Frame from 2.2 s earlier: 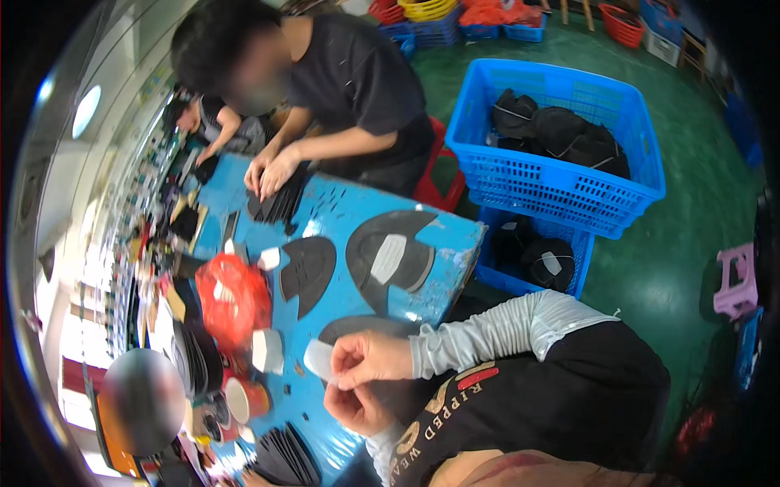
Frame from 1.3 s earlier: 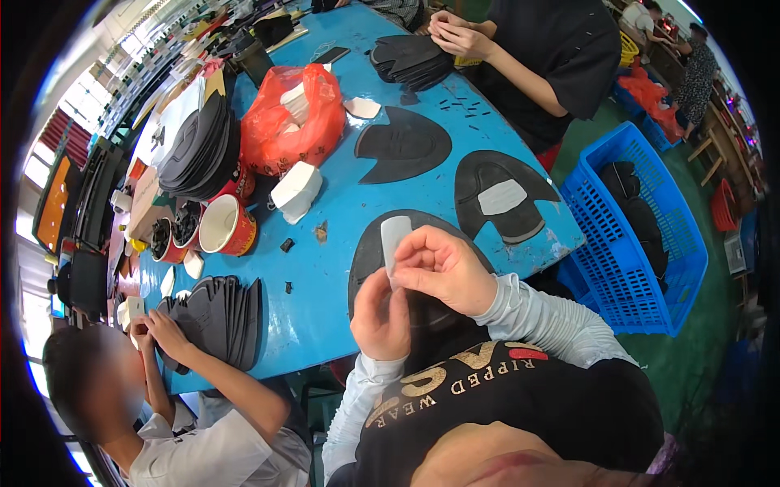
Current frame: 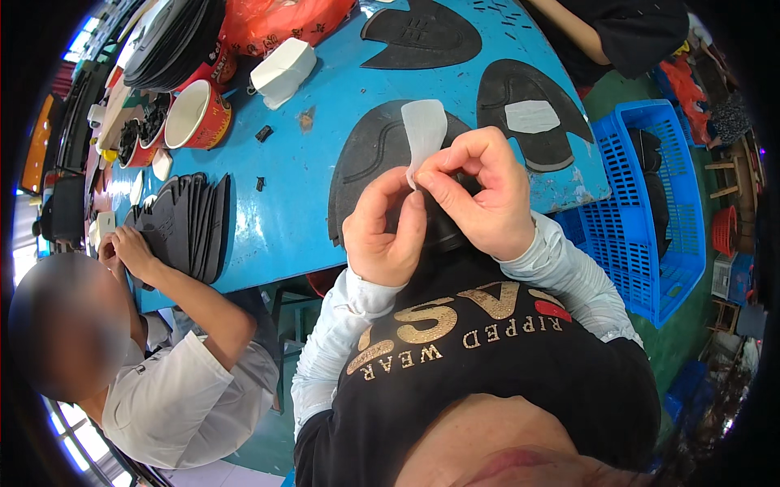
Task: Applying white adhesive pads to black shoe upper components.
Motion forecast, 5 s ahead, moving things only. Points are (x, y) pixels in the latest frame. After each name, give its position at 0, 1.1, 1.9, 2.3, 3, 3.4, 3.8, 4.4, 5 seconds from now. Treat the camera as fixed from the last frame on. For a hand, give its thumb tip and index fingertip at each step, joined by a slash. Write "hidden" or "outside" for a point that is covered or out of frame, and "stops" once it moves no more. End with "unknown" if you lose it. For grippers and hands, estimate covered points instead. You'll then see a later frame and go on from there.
white adhesive pad: (424, 134) (388, 147) (426, 149) (424, 153) (404, 138) (399, 153) (400, 153) (411, 146) (406, 178)
left hand: (416, 198)/(407, 172) (383, 200)/(382, 182) (409, 200)/(412, 181) (415, 206)/(416, 186) (390, 192)/(391, 173) (399, 193)/(405, 177) (399, 195)/(397, 178) (401, 196)/(406, 182) (391, 197)/(404, 194)
right hand: (426, 176)/(448, 161) (394, 189)/(401, 187) (429, 197)/(447, 193) (428, 191)/(448, 184) (406, 182)/(424, 168) (411, 165)/(437, 156) (408, 175)/(434, 167) (414, 182)/(433, 164) (425, 180)/(436, 159)

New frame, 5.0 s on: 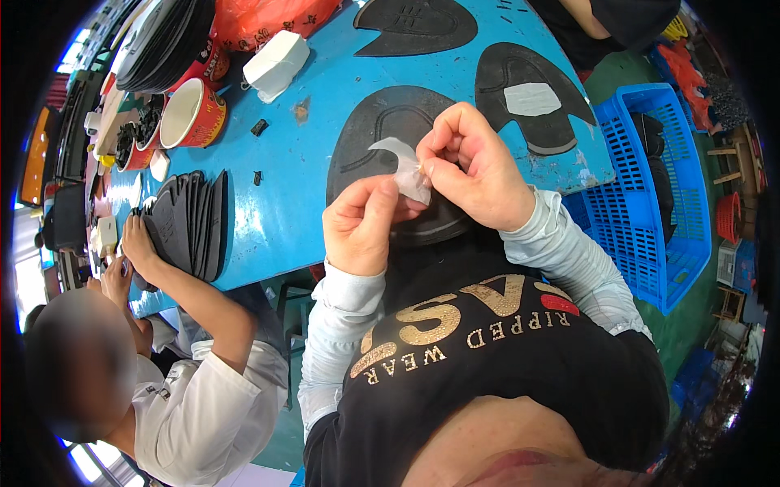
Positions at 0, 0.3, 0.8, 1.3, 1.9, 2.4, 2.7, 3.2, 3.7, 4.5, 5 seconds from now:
white adhesive pad: (405, 164) (398, 142) (412, 195) (362, 191) (416, 204) (437, 223) (415, 171) (417, 164) (423, 162) (410, 173) (539, 109)
black shoe upper: (396, 146) (396, 146) (396, 146) (396, 146) (396, 146) (396, 146) (396, 146) (396, 146) (419, 146) (415, 183) (531, 100)
clear backing film: hidden hidden hidden (467, 88) (471, 205) (480, 238) (461, 204) hidden hidden hidden hidden
left hand: (390, 184)/(404, 181) (384, 188)/(399, 183) (395, 217)/(422, 198) (331, 211)/(311, 214) (371, 186)/(334, 174) (414, 242)/(414, 229) (389, 184)/(379, 160) (402, 192)/(377, 142) (468, 248)/(441, 144) (423, 246)/(373, 172) (395, 224)/(329, 166)
right hand: (425, 166)/(435, 143) (415, 177)/(428, 147) (424, 193)/(426, 159) (508, 100)/(512, 82) (431, 171)/(429, 157) (462, 207)/(465, 201) (448, 170)/(457, 163) (468, 162)/(461, 141) (498, 159)/(488, 129) (472, 192)/(485, 180) (583, 82)/(592, 77)

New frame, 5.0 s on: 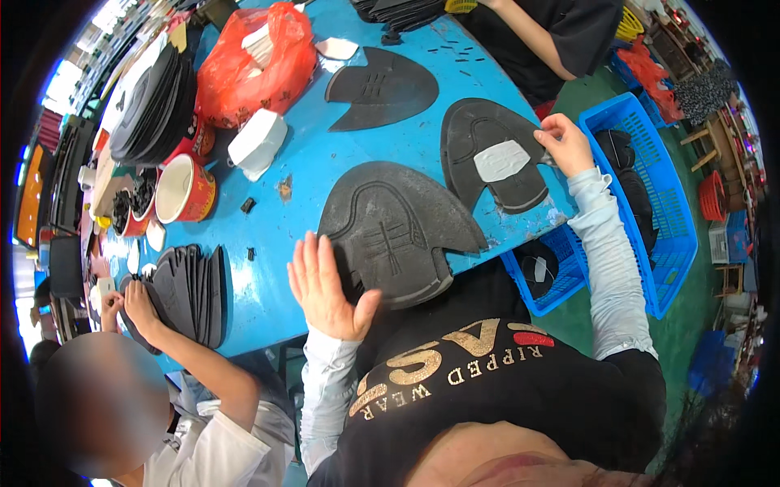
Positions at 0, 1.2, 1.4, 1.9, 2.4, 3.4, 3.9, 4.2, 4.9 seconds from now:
left hand: (379, 290)/(315, 243) (250, 366)/(248, 358) (299, 357)/(297, 354) (305, 327)/(299, 326) (234, 318)/(230, 319) (144, 303)/(142, 306) (142, 305)/(140, 308) (143, 307)/(139, 309) (346, 366)/(345, 361)
right hand: (542, 122)/(550, 115) (430, 221)/(411, 222) (434, 238)/(416, 237) (404, 246)/(377, 240) (393, 237)/(375, 228) (402, 167)/(397, 158) (397, 177)/(391, 172) stops

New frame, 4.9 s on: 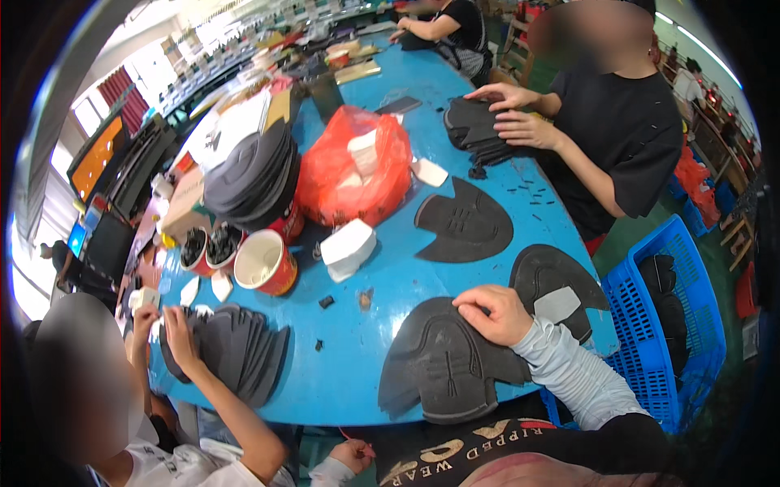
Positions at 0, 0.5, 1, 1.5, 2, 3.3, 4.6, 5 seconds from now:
white adhesive pad: hidden hidden hidden hidden hidden hidden (322, 251) (288, 232)
left hand: (369, 458)/(370, 454) (299, 297)/(290, 281) (267, 248)/(265, 250) (335, 280)/(333, 266) (352, 300)/(348, 283) (334, 260)/(332, 241) (323, 242)/(314, 247) (299, 239)/(290, 242)
right hand: (464, 310)/(461, 304) (466, 311)/(462, 304) (459, 316)/(453, 306) (496, 284)/(496, 245) (457, 322)/(448, 308) (481, 275)/(476, 263) (468, 286)/(463, 278) (468, 291)/(463, 282)

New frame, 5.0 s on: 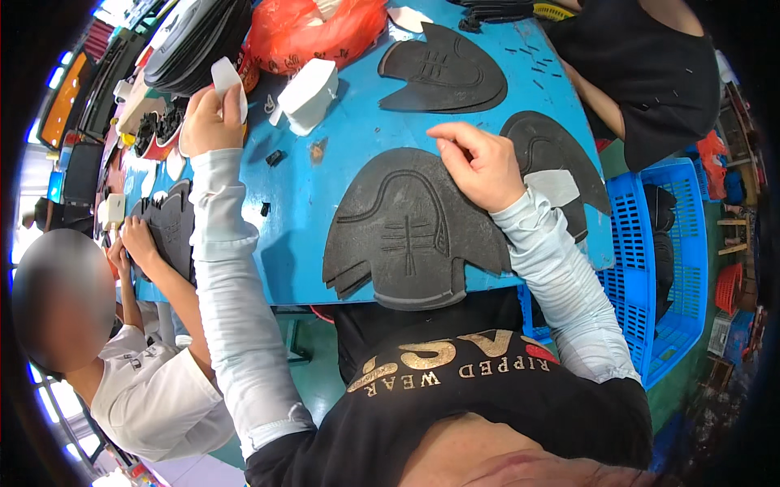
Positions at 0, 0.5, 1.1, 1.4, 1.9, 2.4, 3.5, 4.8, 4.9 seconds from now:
white adhesive pad: (228, 85) (416, 203) (433, 171) (432, 201) (414, 242) (397, 272) (447, 183) (409, 232) (417, 233)
left hand: (240, 90)/(232, 96) (399, 215)/(401, 210) (417, 218)/(405, 177) (434, 240)/(427, 207) (387, 240)/(395, 235) (350, 243)/(357, 241) (357, 251)/(379, 224) (382, 264)/(399, 239) (383, 265)/(401, 239)
right hand: (442, 146)/(436, 134) (449, 170)/(438, 161) (452, 172)/(459, 152) (443, 225)/(455, 198) (431, 255)/(441, 226) (438, 291)/(427, 283) (470, 185)/(471, 181) (429, 226)/(439, 220) (439, 227)/(451, 203)

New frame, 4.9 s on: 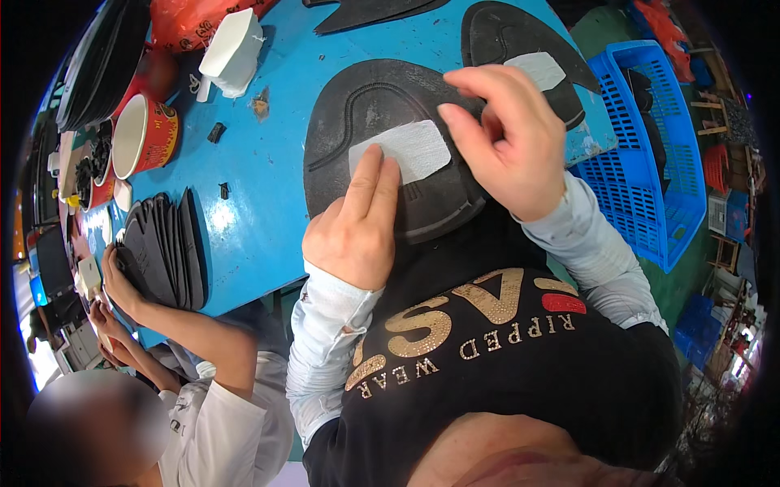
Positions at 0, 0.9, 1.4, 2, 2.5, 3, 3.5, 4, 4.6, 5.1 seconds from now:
black shoe upper: (392, 146) (392, 146) (395, 151) (508, 65) (506, 59) (527, 61) stops
white adhesive pad: (402, 153) (398, 156) (386, 159) (513, 71) (511, 63) (535, 66) stops
white adhesive pad: hidden hidden (339, 251) (377, 235) (407, 203) (404, 212) (401, 186) (389, 181) (398, 184) (412, 191)
left hand: (376, 200)/(388, 164) (352, 206)/(376, 155) (307, 242)/(304, 190) (361, 228)/(326, 184) (402, 186)/(374, 150) (398, 183)/(371, 155) (381, 190)/(347, 169) (391, 194)/(378, 161) (384, 189)/(370, 156) (387, 195)/(383, 179)
right hand: (432, 133)/(438, 101) (430, 176)/(420, 107) (443, 130)/(461, 97) (547, 37)/(552, 31) (545, 35)/(549, 19) (425, 188)/(414, 175) (425, 180)/(421, 163) (392, 176)/(406, 158) (403, 167)/(403, 144) (409, 164)/(416, 141)

